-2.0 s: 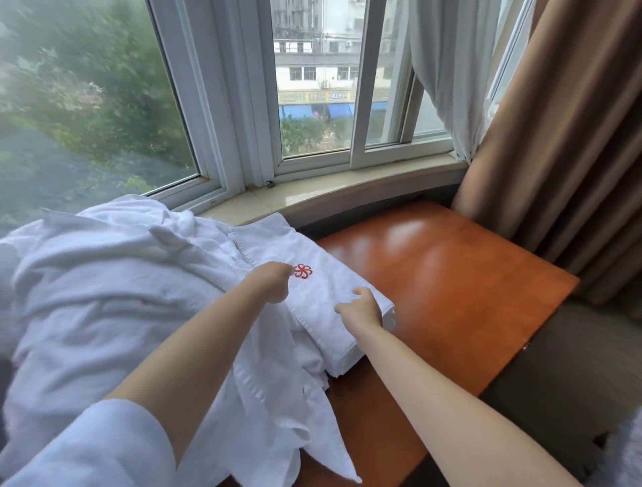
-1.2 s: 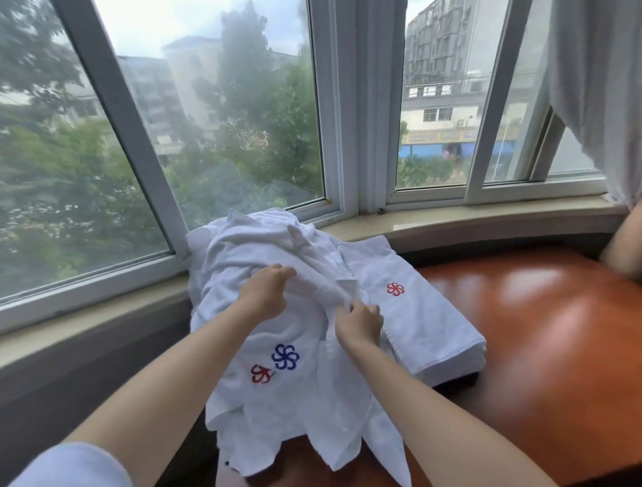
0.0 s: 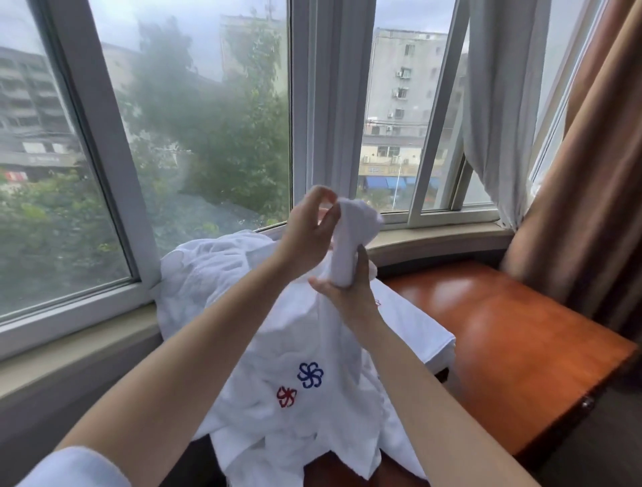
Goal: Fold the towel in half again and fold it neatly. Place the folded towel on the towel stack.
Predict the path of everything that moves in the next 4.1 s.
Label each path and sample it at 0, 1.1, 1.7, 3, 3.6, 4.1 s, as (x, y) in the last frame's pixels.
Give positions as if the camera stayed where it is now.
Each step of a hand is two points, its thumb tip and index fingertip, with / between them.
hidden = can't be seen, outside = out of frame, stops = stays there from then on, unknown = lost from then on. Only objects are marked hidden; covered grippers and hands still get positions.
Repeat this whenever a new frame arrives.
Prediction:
white towel with red flower: (343, 261) (476, 312) (535, 313) (595, 301) (492, 278) (508, 289)
left hand: (333, 205)/(338, 207) (499, 274)/(489, 264) (543, 273)/(531, 261) (586, 270)/(579, 268) (492, 252)/(476, 246) (545, 312)/(537, 307)
right hand: (310, 276)/(348, 244) (510, 250)/(503, 255) (557, 257)/(549, 259) (582, 255)/(580, 259) (533, 259)/(517, 256) (545, 286)/(544, 281)

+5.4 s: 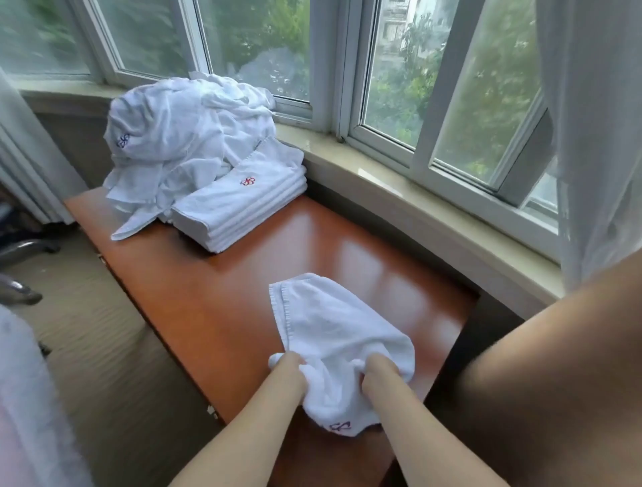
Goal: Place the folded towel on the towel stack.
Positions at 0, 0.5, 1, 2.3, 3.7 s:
white towel with red flower: hidden (327, 271) (338, 359) (302, 285) (313, 312)

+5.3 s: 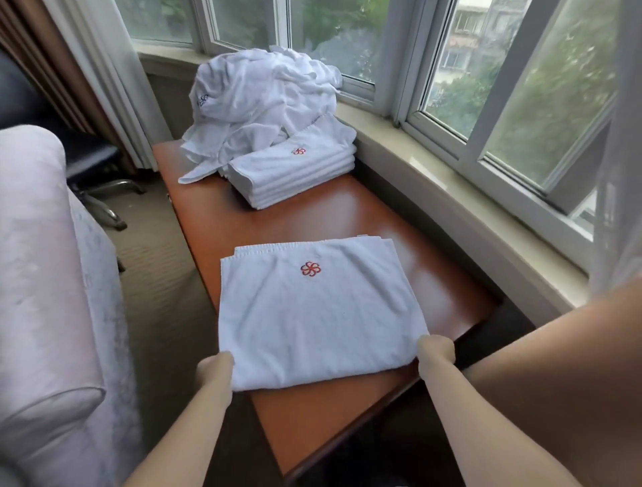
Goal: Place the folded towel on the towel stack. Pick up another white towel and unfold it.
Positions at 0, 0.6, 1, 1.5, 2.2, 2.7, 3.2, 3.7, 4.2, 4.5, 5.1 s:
white towel with red flower: (319, 313) (313, 319) (313, 318) (314, 318) (318, 312) (317, 306) (297, 271) (298, 248) (310, 257) (310, 192) (317, 292)
left hand: (230, 367)/(231, 362) (244, 343)/(227, 330) (248, 306)/(243, 305) (236, 276)/(231, 271) (244, 248)/(243, 258) (250, 236)/(244, 243) (206, 192)/(206, 202) (162, 160)/(170, 166) (213, 193)/(209, 193) (193, 97)/(187, 97) (208, 307)/(201, 305)
right hand: (422, 340)/(421, 339) (391, 350)/(400, 338) (375, 293)/(383, 290) (375, 261)/(384, 252) (397, 246)/(400, 250) (376, 239)/(376, 240) (386, 212)/(389, 211) (452, 169)/(441, 175) (423, 193)/(419, 192) (448, 133)/(440, 129) (443, 292)/(438, 282)

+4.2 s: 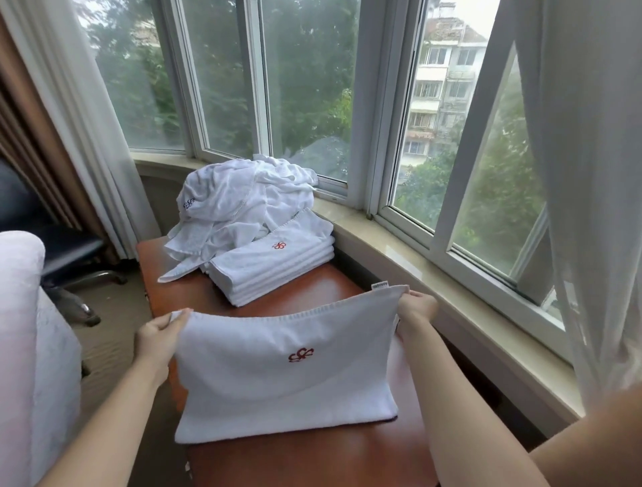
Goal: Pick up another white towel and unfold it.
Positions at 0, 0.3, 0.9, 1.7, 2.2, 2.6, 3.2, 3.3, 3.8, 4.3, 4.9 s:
white towel with red flower: (289, 372) (287, 303) (297, 417) (305, 393) (294, 408) (188, 481) (139, 358) (146, 327) (178, 251) (171, 210) (191, 207)
left hand: (187, 309)/(184, 307) (172, 224)/(167, 223) (171, 445)/(163, 443) (237, 405)/(209, 394) (221, 426)/(207, 430) (132, 451)/(136, 443) (104, 314)/(114, 305) (119, 288)/(119, 281) (157, 213)/(160, 211) (171, 176)/(181, 176) (201, 170)/(199, 171)
right hand: (399, 294)/(396, 292) (413, 239)/(405, 234) (434, 403)/(428, 391) (379, 370)/(389, 364) (372, 407)/(373, 409) (259, 430)/(275, 436) (202, 305)/(215, 310) (206, 283)/(213, 288) (224, 225)/(234, 232) (212, 201)/(224, 209) (221, 197)/(238, 207)

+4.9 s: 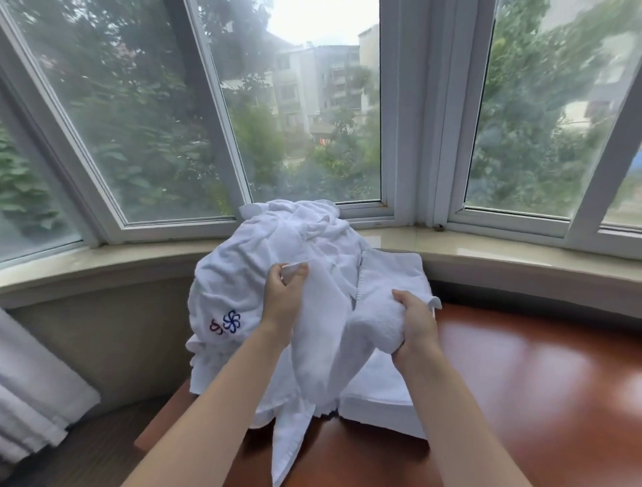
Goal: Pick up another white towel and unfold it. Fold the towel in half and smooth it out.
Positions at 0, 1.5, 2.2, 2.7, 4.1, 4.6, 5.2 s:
white towel with red flower: (339, 336) (391, 312) (384, 321) (424, 318) stops
white towel with blue flower: (246, 276) (246, 276) (246, 276) (246, 276) (219, 235) (208, 212) (239, 259)
left hand: (303, 262)/(298, 266) (375, 301)/(387, 292) (364, 344)/(377, 336) (277, 286)/(296, 281) (192, 268)/(199, 218) (141, 203)/(153, 174) (204, 254)/(195, 255)
right hand: (385, 292)/(392, 293) (394, 342)/(421, 345) (381, 399)/(407, 399) (322, 326)/(343, 319) (183, 202)/(177, 196) (157, 259)/(209, 228) (235, 229)/(233, 222)

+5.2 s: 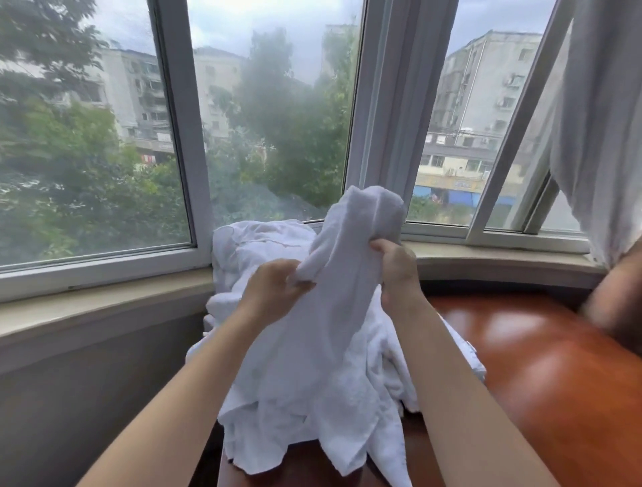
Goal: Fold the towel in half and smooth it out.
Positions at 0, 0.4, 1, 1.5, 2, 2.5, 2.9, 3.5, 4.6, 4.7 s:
white towel with blue flower: (336, 281) (417, 350) (513, 344) (559, 345) (602, 374) (578, 351) (567, 362) (602, 370) (513, 353) (522, 355)
left hand: (310, 281)/(297, 284) (460, 276)/(457, 286) (562, 281)/(565, 284) (600, 288)/(600, 291) outside outside/(639, 301) (617, 313)/(597, 306) outside (566, 321)/(568, 323) (591, 346)/(589, 338)
right hand: (368, 246)/(363, 239) (504, 288)/(497, 285) (603, 295)/(593, 294) (641, 295)/(638, 289) outside outside outside outside (620, 332)/(610, 337) (638, 334)/(629, 343)

